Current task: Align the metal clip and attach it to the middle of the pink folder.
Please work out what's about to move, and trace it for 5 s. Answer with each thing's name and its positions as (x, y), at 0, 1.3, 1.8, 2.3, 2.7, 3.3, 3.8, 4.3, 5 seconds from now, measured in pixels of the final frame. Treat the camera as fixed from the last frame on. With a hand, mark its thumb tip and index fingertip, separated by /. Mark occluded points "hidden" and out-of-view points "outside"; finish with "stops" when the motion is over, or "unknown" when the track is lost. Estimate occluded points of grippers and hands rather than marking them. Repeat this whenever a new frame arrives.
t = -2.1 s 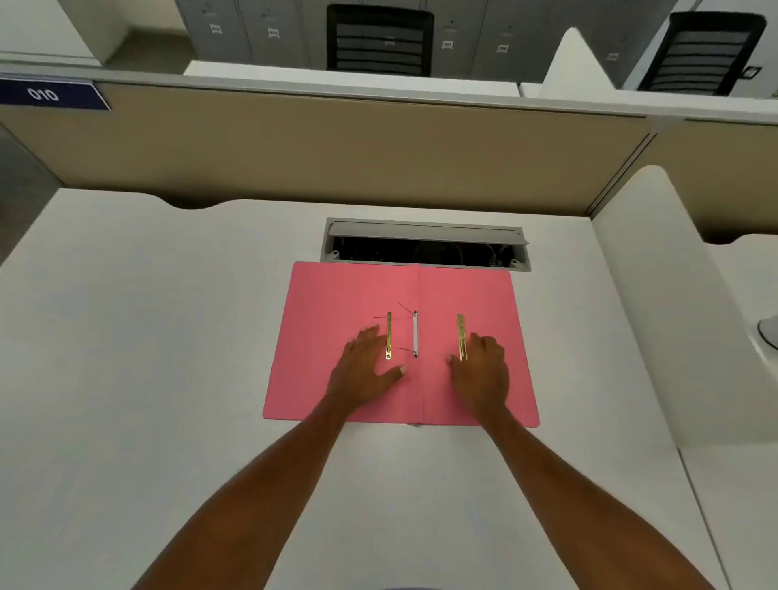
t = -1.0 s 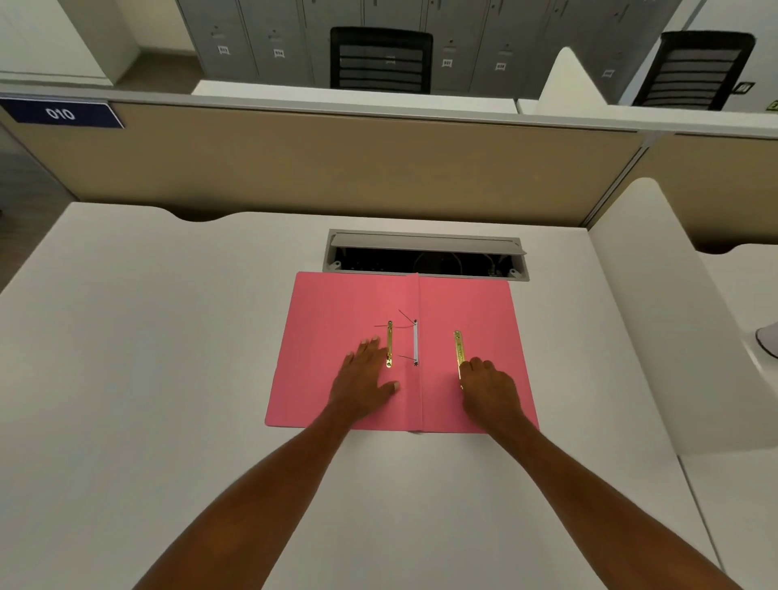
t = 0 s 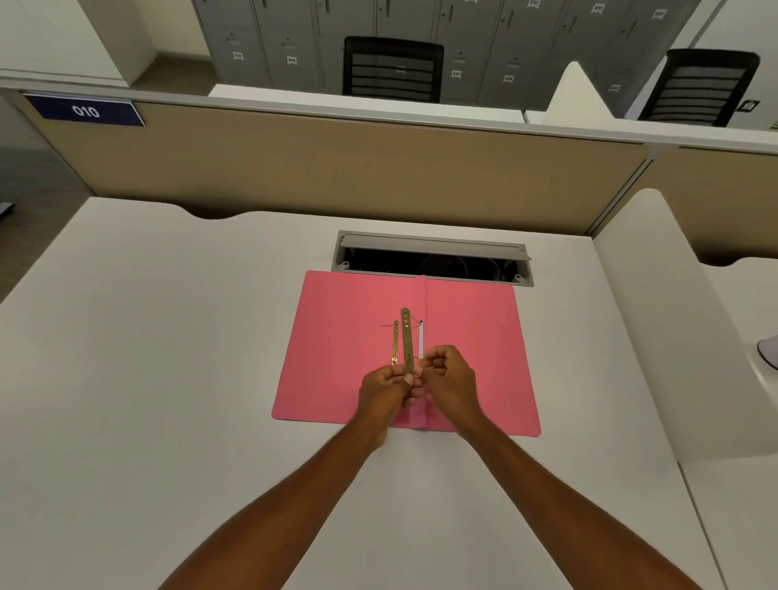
left hand: (412, 379)/(419, 373) (365, 334)/(410, 357) (373, 333)/(417, 355) (382, 332)/(423, 357) (376, 319)/(402, 335) (380, 292)/(396, 308) (379, 294)/(394, 309) (403, 318)/(399, 309) (412, 344)/(420, 332)

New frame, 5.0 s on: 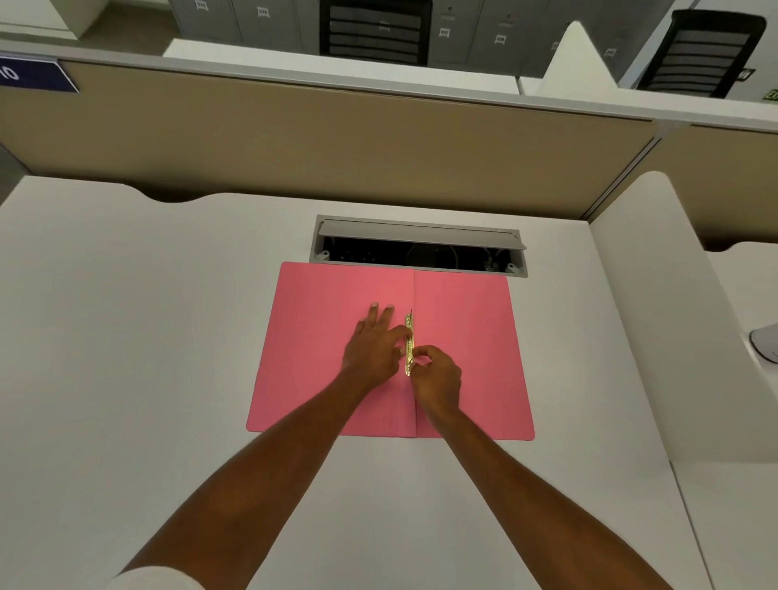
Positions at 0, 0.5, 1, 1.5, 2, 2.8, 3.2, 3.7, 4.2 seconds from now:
left hand: (399, 345)/(407, 330) (405, 350)/(408, 332) (402, 346)/(407, 340) (413, 361)/(408, 341) (407, 356)/(409, 341) (418, 377)/(409, 328) (415, 369)/(408, 328) (419, 359)/(409, 330) (421, 361)/(408, 332)
right hand: (417, 361)/(414, 353) (414, 365)/(415, 355) (399, 352)/(403, 369) (412, 380)/(409, 385) (425, 381)/(418, 385) (416, 331)/(400, 314) (420, 307)/(417, 302) stops

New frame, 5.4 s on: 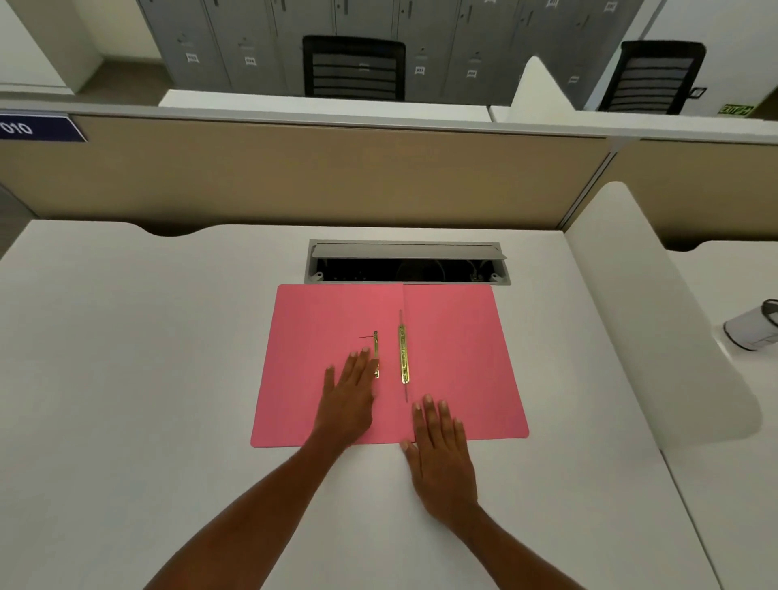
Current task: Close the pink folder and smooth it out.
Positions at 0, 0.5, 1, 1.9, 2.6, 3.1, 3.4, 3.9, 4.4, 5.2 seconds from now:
pink folder: (389, 361) (389, 361) (389, 361) (391, 363) (392, 361) (413, 362) (437, 363) (447, 346) (454, 356) (454, 361)
left hand: (371, 388)/(373, 353) (319, 434)/(291, 408) (318, 436)/(283, 410) (274, 433)/(248, 436) (258, 410)/(261, 405) (292, 371)/(337, 369) (351, 371)/(391, 378) (422, 408)/(412, 379) (426, 443)/(414, 401) (408, 408)/(403, 390)
right hand: (408, 441)/(422, 405) (408, 444)/(421, 404) (384, 469)/(402, 419) (382, 476)/(401, 423) (382, 476)/(401, 423) (364, 454)/(397, 389) (373, 410)/(397, 363) (491, 388)/(500, 359) (508, 407)/(523, 387) (470, 425)/(509, 395)

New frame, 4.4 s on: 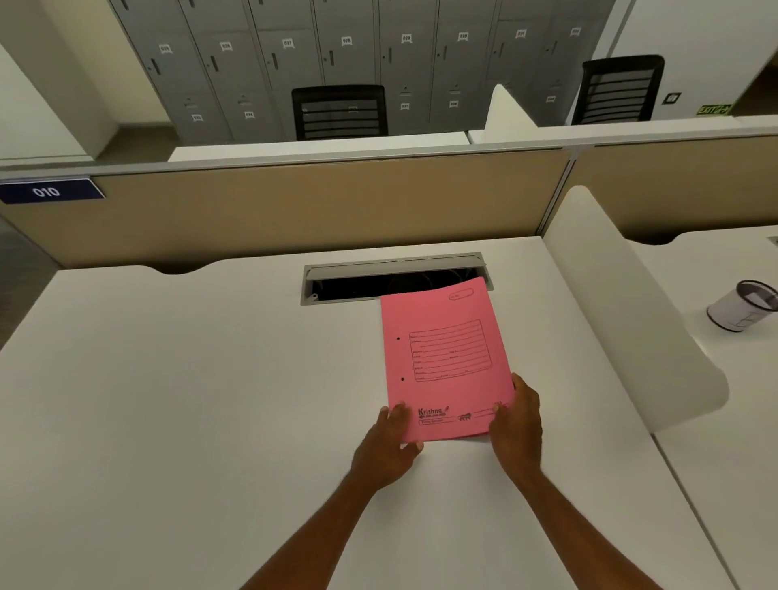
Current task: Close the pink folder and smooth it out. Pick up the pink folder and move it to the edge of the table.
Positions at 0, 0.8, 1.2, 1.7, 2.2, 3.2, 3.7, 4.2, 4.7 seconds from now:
pink folder: (445, 360) (446, 364) (448, 363) (451, 358) (401, 324) (254, 290) (240, 295) (244, 300) (246, 300)
left hand: (419, 440)/(406, 402) (400, 408)/(395, 393) (406, 410)/(401, 400) (419, 411)/(410, 388) (362, 397)/(350, 373) (201, 359)/(191, 350) (187, 349)/(178, 344) (191, 347)/(184, 343) (195, 346)/(186, 342)
right hand: (492, 399)/(506, 379) (461, 421)/(496, 390) (462, 423)/(495, 390) (462, 422)/(495, 390) (454, 387)/(470, 367) (318, 361)/(309, 356) (296, 354)/(291, 351) (290, 359)/(287, 353) (290, 354)/(295, 345)

